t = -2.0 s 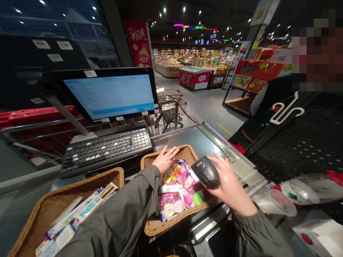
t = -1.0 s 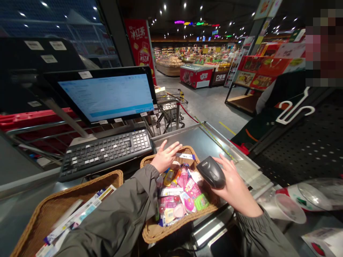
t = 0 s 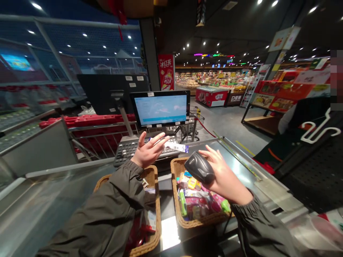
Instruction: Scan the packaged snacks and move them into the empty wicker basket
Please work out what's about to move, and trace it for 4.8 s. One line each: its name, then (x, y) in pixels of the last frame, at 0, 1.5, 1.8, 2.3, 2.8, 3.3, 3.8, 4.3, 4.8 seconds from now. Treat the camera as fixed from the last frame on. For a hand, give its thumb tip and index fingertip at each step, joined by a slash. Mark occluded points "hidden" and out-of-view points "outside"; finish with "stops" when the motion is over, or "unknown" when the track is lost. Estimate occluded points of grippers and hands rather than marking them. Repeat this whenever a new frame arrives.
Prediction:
black barcode scanner: (199, 168) (153, 179) (152, 180) (156, 187) (149, 195) (145, 198) (183, 181) (242, 173) (251, 174)
slim white and blue packet: (176, 146) (132, 163) (131, 164) (135, 182) (125, 214) hidden hidden hidden hidden
left hand: (162, 147)/(167, 148) (119, 163)/(128, 161) (117, 165)/(125, 164) (123, 183)/(130, 182) (114, 210)/(118, 210) (100, 243)/(98, 233) (130, 223)/(129, 209) (196, 177)/(194, 177) (214, 175)/(212, 177)
right hand: (202, 177)/(197, 163) (160, 190)/(151, 175) (159, 192)/(150, 177) (163, 199)/(156, 185) (153, 208)/(148, 195) (151, 212)/(143, 194) (186, 192)/(181, 174) (242, 185)/(239, 167) (251, 184)/(249, 171)

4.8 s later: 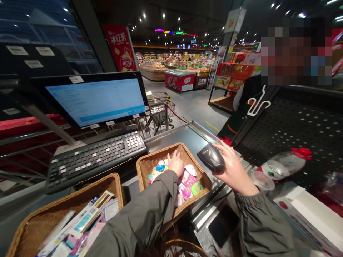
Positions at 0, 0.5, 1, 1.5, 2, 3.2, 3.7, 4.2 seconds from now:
black barcode scanner: (211, 158) (209, 158) (189, 160) (143, 184) (115, 209) (106, 226) (104, 229) (83, 252)
round pale pink packaged item: (190, 170) (187, 160) (143, 146) (60, 180) (41, 197) (54, 199) (61, 231) outside
left hand: (184, 163)/(183, 165) (182, 156)/(182, 159) (139, 140)/(141, 146) (71, 165)/(74, 172) (48, 179)/(52, 188) (44, 190)/(49, 198) (48, 226)/(51, 234) outside
right hand: (212, 169)/(210, 156) (209, 167)/(206, 156) (192, 168)/(187, 156) (147, 195)/(137, 180) (122, 218)/(107, 204) (118, 235)/(101, 219) (114, 241)/(102, 225) outside/(79, 247)

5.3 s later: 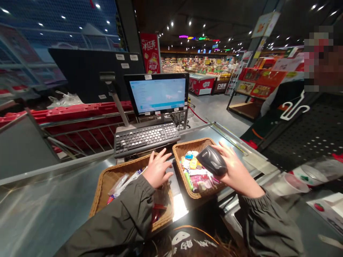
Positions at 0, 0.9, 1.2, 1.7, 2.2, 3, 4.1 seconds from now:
black barcode scanner: (212, 160) (226, 141) (226, 142) (229, 142) (220, 148) (189, 161) (175, 166)
oval pale pink packaged item: hidden hidden hidden (199, 140) (191, 131) (162, 139) (144, 145)
left hand: (171, 173)/(171, 170) (197, 154)/(196, 153) (200, 155)/(200, 153) (195, 135)/(196, 138) (185, 128)/(184, 130) (152, 137)/(153, 140) (133, 145)/(134, 147)
right hand: (214, 170)/(208, 155) (228, 147)/(224, 138) (227, 148)/(224, 138) (231, 148)/(227, 140) (222, 154)/(217, 143) (193, 167)/(185, 155) (181, 174)/(171, 160)

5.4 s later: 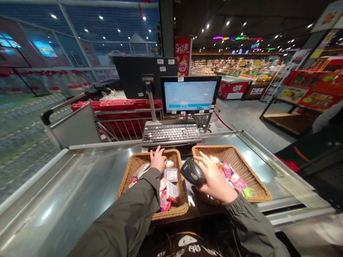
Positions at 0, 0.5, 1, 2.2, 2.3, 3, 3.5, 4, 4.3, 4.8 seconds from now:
black barcode scanner: (193, 172) (203, 169) (250, 165) (255, 162) (256, 161) (243, 158) (210, 165) (195, 173) (191, 175) (183, 176)
small orange bottle: hidden hidden hidden (225, 155) (227, 151) (208, 138) (187, 141) (176, 147) (172, 148) (153, 160)
left hand: (166, 160)/(167, 162) (182, 158)/(183, 158) (221, 171)/(215, 166) (222, 158)/(220, 155) (224, 155)/(222, 150) (204, 143)/(204, 134) (184, 147)/(184, 138) (174, 154)/(173, 143) (170, 155)/(168, 145) (151, 166)/(150, 156)
right hand: (200, 182)/(192, 166) (208, 180)/(202, 163) (247, 174)/(247, 162) (254, 169)/(253, 158) (254, 169)/(253, 158) (244, 166)/(240, 153) (213, 173)/(207, 159) (201, 181)/(192, 165) (197, 184)/(188, 168) (188, 185)/(181, 171)

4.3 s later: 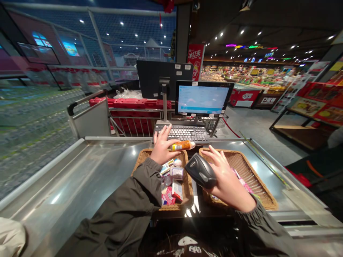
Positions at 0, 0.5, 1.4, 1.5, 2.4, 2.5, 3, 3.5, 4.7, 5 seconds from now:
black barcode scanner: (201, 171) (193, 171) (180, 173) (180, 173) (260, 171) (266, 171) (281, 172) (287, 172) (241, 158) (238, 159)
small orange bottle: (183, 146) (164, 155) (151, 192) (152, 189) (152, 189) (152, 189) (152, 189) (152, 189) hidden hidden
flat pink packet: (233, 175) (233, 175) (233, 175) (233, 175) (233, 175) (233, 175) (233, 175) (242, 176) (213, 138) (210, 138)
left hand: (180, 152)/(179, 142) (161, 161)/(161, 152) (149, 197)/(155, 184) (150, 196)/(156, 182) (213, 179)/(215, 173) (221, 182)/(222, 176) (238, 176)/(238, 177) (240, 170)/(242, 172) (202, 135)/(201, 140) (198, 135)/(197, 140)
right hand: (206, 179)/(198, 164) (197, 180)/(191, 167) (184, 182)/(178, 169) (184, 183)/(179, 169) (258, 181)/(257, 167) (265, 182)/(265, 169) (277, 181)/(278, 171) (283, 181)/(283, 169) (243, 167)/(239, 154) (239, 168)/(236, 154)

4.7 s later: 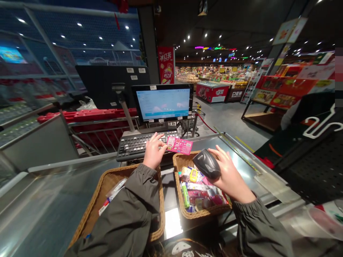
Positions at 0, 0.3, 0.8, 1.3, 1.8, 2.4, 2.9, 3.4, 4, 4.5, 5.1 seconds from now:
black barcode scanner: (206, 164) (203, 166) (195, 169) (189, 172) (177, 172) (166, 179) (197, 170) (221, 169) (226, 164) (226, 161) (210, 167)
flat pink packet: (180, 146) (176, 146) (169, 148) (161, 152) (144, 172) (147, 203) (148, 210) hidden hidden hidden hidden
lime green tube pack: (185, 196) (185, 196) (185, 196) (185, 196) (185, 196) (185, 196) (185, 196) (185, 196) (188, 192) (194, 155) (185, 142)
left hand: (166, 145)/(166, 150) (162, 146)/(162, 152) (154, 150)/(154, 155) (146, 153)/(146, 158) (131, 172)/(130, 178) (138, 195)/(139, 197) (160, 188)/(160, 184) (185, 187)/(191, 188) (188, 185)/(195, 184) (186, 155)/(188, 154) (176, 144)/(176, 144)
right hand: (208, 174)/(205, 160) (205, 176)/(201, 160) (198, 179)/(193, 165) (193, 182)/(188, 167) (179, 184)/(174, 169) (171, 191)/(165, 178) (196, 182)/(194, 167) (221, 179)/(219, 166) (225, 174)/(224, 161) (224, 171)/(224, 158) (211, 175)/(207, 159)

